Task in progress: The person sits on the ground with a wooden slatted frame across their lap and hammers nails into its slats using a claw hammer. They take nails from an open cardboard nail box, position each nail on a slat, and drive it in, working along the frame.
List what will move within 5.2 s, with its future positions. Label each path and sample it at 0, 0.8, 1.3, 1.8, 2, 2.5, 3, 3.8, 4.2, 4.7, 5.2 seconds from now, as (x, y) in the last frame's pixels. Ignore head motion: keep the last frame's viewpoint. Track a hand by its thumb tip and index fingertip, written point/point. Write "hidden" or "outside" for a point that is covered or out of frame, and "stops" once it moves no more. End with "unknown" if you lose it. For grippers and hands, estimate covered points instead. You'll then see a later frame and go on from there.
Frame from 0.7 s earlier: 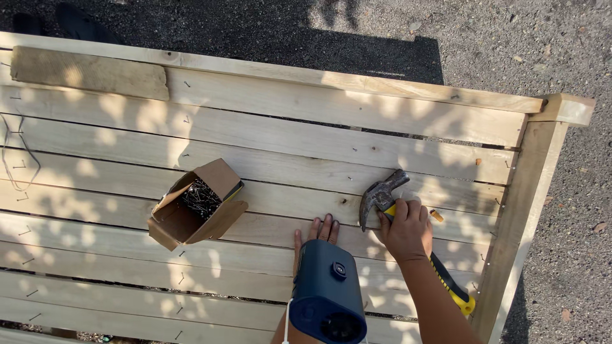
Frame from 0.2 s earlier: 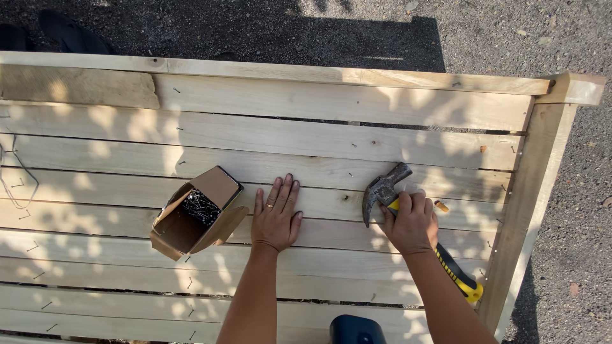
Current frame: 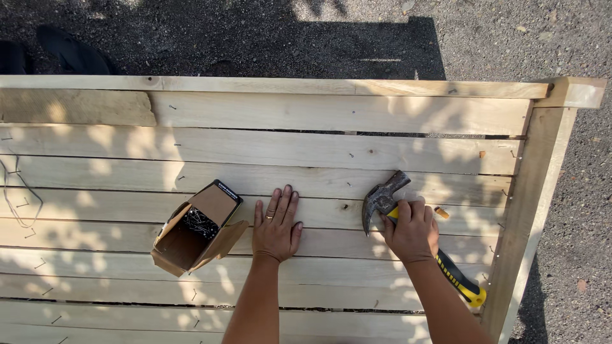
claw hammer with yellow and black handle: (421, 238) (418, 249) (418, 251) (417, 242) (417, 241) (416, 249) (368, 288) (343, 289) (346, 287) (345, 281) (345, 282)
left hand: (298, 221)/(294, 192) (294, 231)/(288, 200) (293, 232)/(287, 202) (297, 225)/(308, 204) (297, 222)/(308, 202) (293, 225)/(302, 205) (289, 227)/(298, 205) (293, 223)/(302, 201) (295, 222)/(304, 199) (198, 206)/(205, 202) (205, 192)/(207, 192)
right hand: (383, 216)/(400, 201) (375, 222)/(398, 212) (374, 221)/(397, 212) (377, 215)/(401, 207) (378, 213)/(403, 208) (378, 222)/(399, 214) (353, 262)/(375, 269) (344, 257)/(359, 266) stops

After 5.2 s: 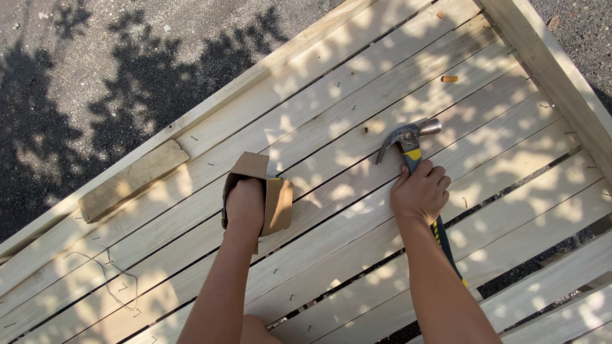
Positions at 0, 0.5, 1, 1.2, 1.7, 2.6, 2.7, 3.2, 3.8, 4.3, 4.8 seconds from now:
claw hammer with yellow and black handle: (425, 196) (424, 198) (422, 201) (420, 200) (421, 203) (425, 199) (431, 197) (412, 199) (422, 193) (403, 203) (415, 240)
small metal nail: hidden hidden (335, 150) (353, 114) (363, 136) (367, 138) (368, 137) (366, 133) stops
left hand: (254, 196)/(256, 197) (247, 207)/(242, 210) (338, 156)/(328, 160) (352, 138)/(350, 123) (365, 141)/(364, 140) (369, 139)/(366, 140) (369, 140)/(367, 141) (369, 140)/(368, 139) (345, 131)/(338, 113) stops
right hand: (404, 169)/(422, 169) (403, 171)/(421, 171) (400, 173)/(418, 172) (399, 173)/(418, 172) (399, 175)/(417, 174) (402, 173)/(422, 173) (415, 167)/(430, 169) (390, 165)/(402, 174) (406, 163)/(409, 163) (386, 167)/(391, 174) (409, 211)/(415, 213)

